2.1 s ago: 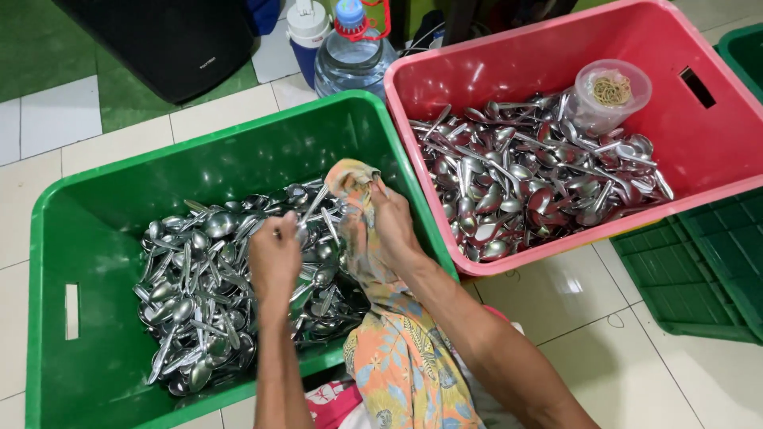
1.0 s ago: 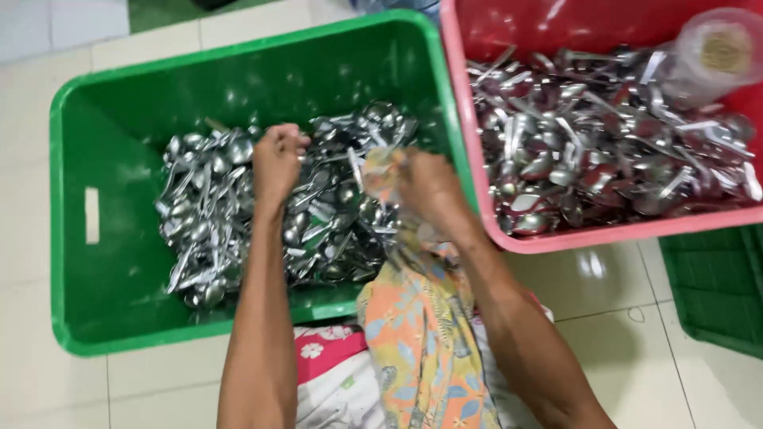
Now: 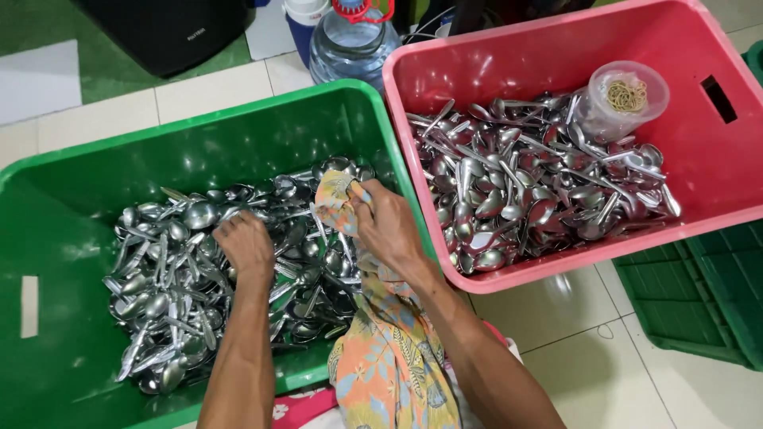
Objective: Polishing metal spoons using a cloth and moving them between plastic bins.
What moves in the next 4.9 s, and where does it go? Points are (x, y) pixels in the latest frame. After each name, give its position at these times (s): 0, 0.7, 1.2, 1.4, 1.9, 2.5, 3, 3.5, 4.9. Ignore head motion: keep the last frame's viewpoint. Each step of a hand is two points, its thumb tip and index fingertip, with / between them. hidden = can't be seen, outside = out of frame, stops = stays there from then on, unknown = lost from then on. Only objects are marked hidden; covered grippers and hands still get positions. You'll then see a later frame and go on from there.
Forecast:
orange floral cloth: (384, 322) (386, 362) (387, 347) (384, 351) (382, 345) (385, 350) (388, 365) (382, 339) (383, 357)
metal spoon: hidden (310, 210) (313, 217) (318, 218) (331, 219) (334, 206) (316, 271) hidden (306, 233)
left hand: (248, 222)/(245, 222) (298, 240)/(304, 243) (309, 243)/(317, 250) (312, 243)/(315, 243) (323, 246)/(333, 253) (334, 241)/(347, 246) (277, 214)/(317, 205) (228, 207)/(250, 180) (286, 225)/(308, 219)
right hand: (360, 208)/(353, 197) (305, 231)/(305, 219) (342, 202)/(345, 187) (327, 215)/(329, 201) (350, 192)/(351, 181) (323, 202)/(325, 209) (296, 249)/(308, 263) (271, 276)/(260, 272) (325, 211)/(302, 191)

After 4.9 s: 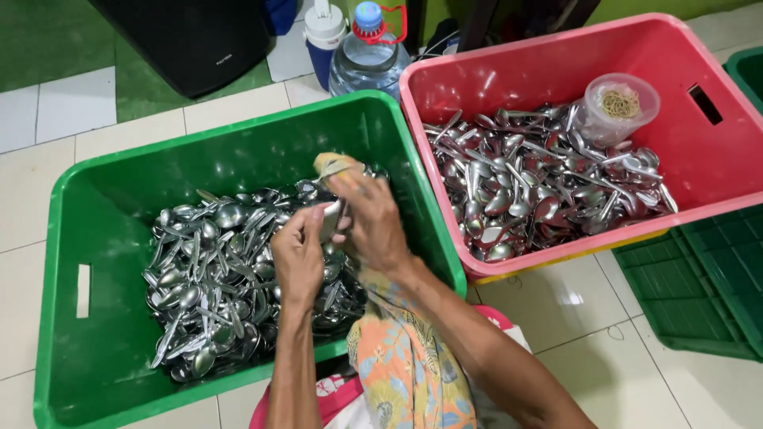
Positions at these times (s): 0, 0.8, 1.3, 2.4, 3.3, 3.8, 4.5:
orange floral cloth: (399, 334) (402, 316) (408, 315) (405, 337) (404, 340) (403, 320) (402, 343)
metal spoon: (330, 219) (368, 192) (364, 202) (287, 215) (351, 184) (366, 196) (298, 246)
left hand: (313, 211)/(331, 207) (382, 227)/(378, 213) (367, 228)/(360, 208) (274, 205)/(290, 195) (336, 227)/(348, 228) (354, 222)/(375, 227) (262, 199)/(256, 176)
right hand: (346, 201)/(327, 180) (372, 184)/(374, 166) (394, 161)/(397, 178) (325, 240)/(323, 251) (343, 205)/(345, 191) (398, 181)/(388, 209) (329, 248)/(330, 271)

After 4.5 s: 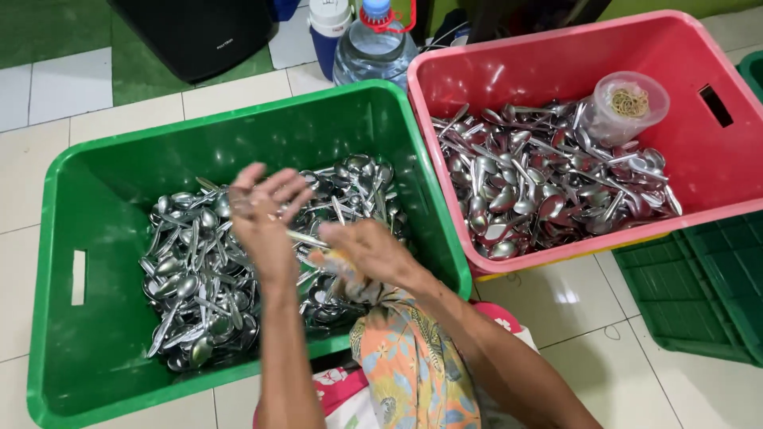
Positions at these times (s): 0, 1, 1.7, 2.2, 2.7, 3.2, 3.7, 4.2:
orange floral cloth: (403, 340) (409, 313) (395, 381) (397, 310) (399, 283) (395, 297) (408, 322) (403, 338)
metal spoon: (300, 237) (308, 181) (340, 156) hidden hidden hidden hidden hidden
metal spoon: hidden hidden hidden hidden hidden hidden (317, 175) (335, 187)
left hand: (266, 188)/(260, 164) (292, 176)/(295, 157) (287, 153)/(319, 133) (302, 215)/(301, 211) (282, 245)/(280, 242) (278, 217)/(270, 215) (320, 201)/(329, 203) (324, 223)/(333, 232)
right hand: (332, 241)/(332, 264) (401, 160)/(396, 167) (334, 266)/(335, 272) (383, 174)/(379, 178) (377, 177)/(392, 182) (373, 191)/(370, 173) (369, 177)/(370, 163) (330, 208)/(331, 198)

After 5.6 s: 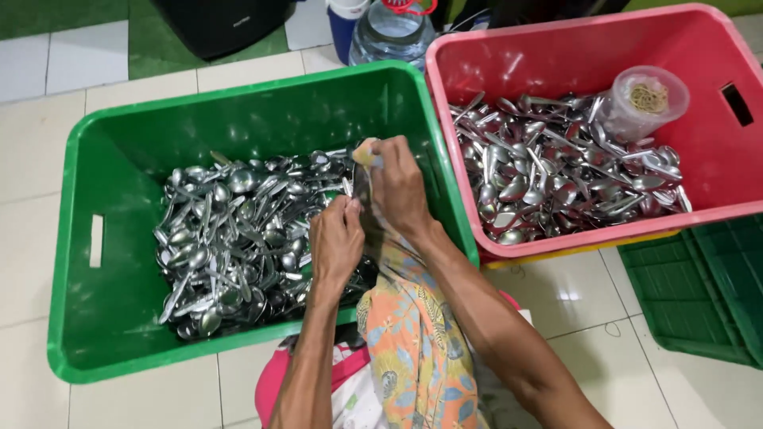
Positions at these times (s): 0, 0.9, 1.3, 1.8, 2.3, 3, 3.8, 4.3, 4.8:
orange floral cloth: (408, 310) (415, 298) (415, 289) (413, 312) (411, 319) (411, 303) (411, 302) (412, 296) (412, 315)
metal spoon: (355, 186) (393, 158) (414, 144) (351, 210) (354, 192) (359, 167) (398, 163) (406, 154) (364, 163)
left hand: (348, 206)/(362, 215) (405, 209)/(380, 191) (417, 225)/(401, 236) (341, 198)/(348, 226) (337, 181)/(354, 178) (344, 191)/(346, 179) (417, 214)/(378, 194) (399, 199)/(361, 174) (368, 187)/(383, 191)
right hand: (382, 165)/(372, 151) (391, 149)/(390, 150) (413, 142)/(413, 148) (364, 206)/(364, 190) (358, 185)/(356, 167) (388, 157)/(381, 160) (392, 165)/(391, 159) (401, 152)/(405, 153) (361, 177)/(384, 183)

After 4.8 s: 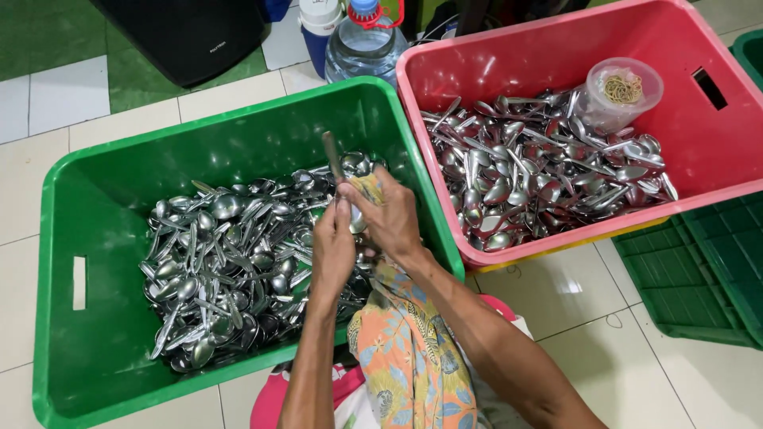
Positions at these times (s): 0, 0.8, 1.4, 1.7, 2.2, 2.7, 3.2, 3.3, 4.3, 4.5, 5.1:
orange floral cloth: (399, 328) (402, 335) (399, 329) (401, 305) (400, 315) (403, 326) (402, 326) (394, 313) (399, 326) (402, 330) (381, 350)
metal spoon: (340, 179) (306, 172) (329, 192) (341, 203) (321, 180) (320, 200) (304, 213) hidden hidden hidden hidden
left hand: (345, 203)/(362, 205) (295, 194)/(301, 173) (329, 203)/(344, 211) (344, 213)/(354, 212) (333, 212)/(325, 188) (317, 189)/(322, 181) (286, 193)/(302, 173) (247, 193)/(271, 174) (337, 204)/(347, 231) (314, 218)/(320, 216) (328, 124)/(339, 115)
right hand: (337, 194)/(361, 197) (330, 227)/(318, 206) (334, 199)/(336, 196) (384, 156)/(385, 138) (368, 178)/(355, 168) (339, 219)/(337, 215) (323, 212)/(316, 189) (302, 257)/(283, 228) (345, 195)/(338, 184) (350, 206)/(348, 197) (331, 239)/(337, 232)

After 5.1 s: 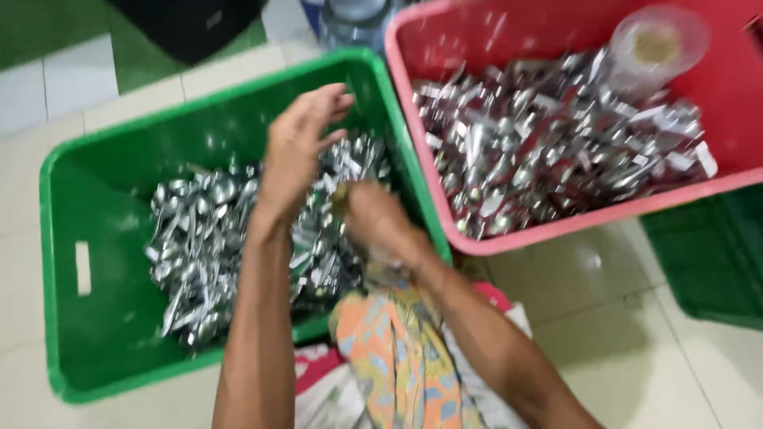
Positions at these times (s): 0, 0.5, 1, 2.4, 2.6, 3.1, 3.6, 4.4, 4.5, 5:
orange floral cloth: (391, 331) (395, 300) (399, 291) (410, 301) (407, 319) (402, 314) (408, 292) (404, 319) (406, 316) (410, 313)
metal spoon: hidden hidden hidden (313, 158) (346, 160) (355, 168) (364, 177) (356, 204) (358, 223) (329, 197)
left hand: (323, 95)/(338, 83) (306, 228)/(306, 220) (337, 229)/(321, 234) (307, 202)/(324, 202) (337, 210)/(349, 216) (334, 206)/(353, 220) (351, 209)/(369, 222) (307, 174)/(311, 158) (322, 179)/(350, 170) (285, 178)/(308, 175)
right hand: (339, 218)/(346, 210) (365, 151)/(385, 170) (362, 192)/(368, 174) (376, 167)/(367, 142) (334, 186)/(333, 171) (336, 173)/(340, 162) (399, 123)/(390, 115) (337, 196)/(362, 220) (336, 208)/(361, 229) (355, 197)/(362, 205)

